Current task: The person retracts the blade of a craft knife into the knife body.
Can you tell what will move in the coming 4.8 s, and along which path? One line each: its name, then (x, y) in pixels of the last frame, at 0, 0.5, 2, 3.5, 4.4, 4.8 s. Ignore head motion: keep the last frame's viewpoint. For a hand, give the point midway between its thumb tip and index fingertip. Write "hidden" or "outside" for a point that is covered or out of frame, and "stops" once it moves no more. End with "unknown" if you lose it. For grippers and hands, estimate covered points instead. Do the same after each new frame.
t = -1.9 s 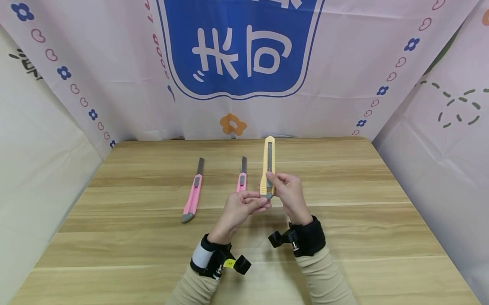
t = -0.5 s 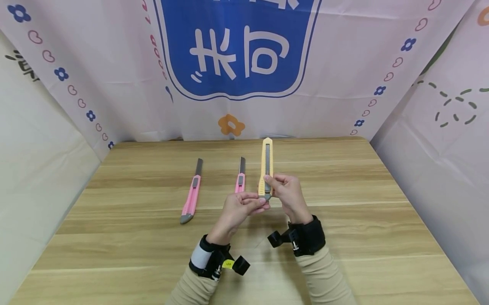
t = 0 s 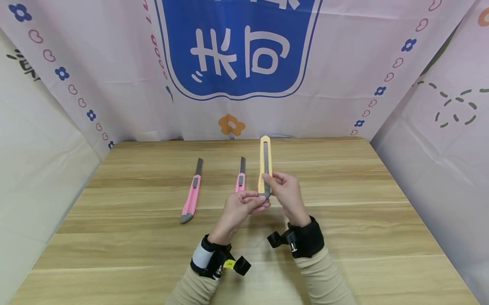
yellow craft knife: (265, 167) (268, 171) (284, 194) stops
left hand: (257, 197) (258, 200) (244, 192) (230, 194) (233, 212) (233, 213)
right hand: (257, 174) (256, 175) (275, 201) (276, 201) (280, 193) (280, 192)

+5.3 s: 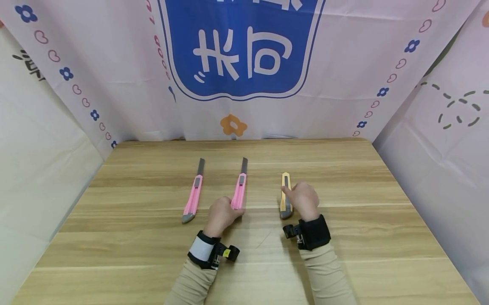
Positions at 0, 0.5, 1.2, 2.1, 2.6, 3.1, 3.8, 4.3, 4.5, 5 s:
pink craft knife: (241, 187) (239, 186) (238, 186) (263, 170) (270, 171) (269, 173) (274, 178) (278, 179) stops
left hand: (234, 212) (230, 209) (228, 202) (248, 199) (257, 202) (260, 207) (263, 214) stops
right hand: (281, 194) (281, 194) (280, 194) (264, 175) (265, 174) (264, 177) (266, 169) stops

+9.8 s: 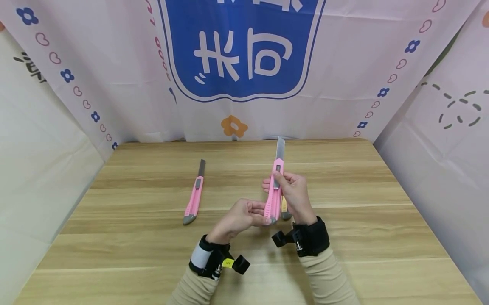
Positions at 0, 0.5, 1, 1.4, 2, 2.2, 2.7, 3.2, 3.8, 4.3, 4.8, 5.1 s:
right hand: (265, 172) (263, 171) (262, 171) (262, 172) (262, 173) (261, 173) (260, 174) (257, 174) (257, 177) stops

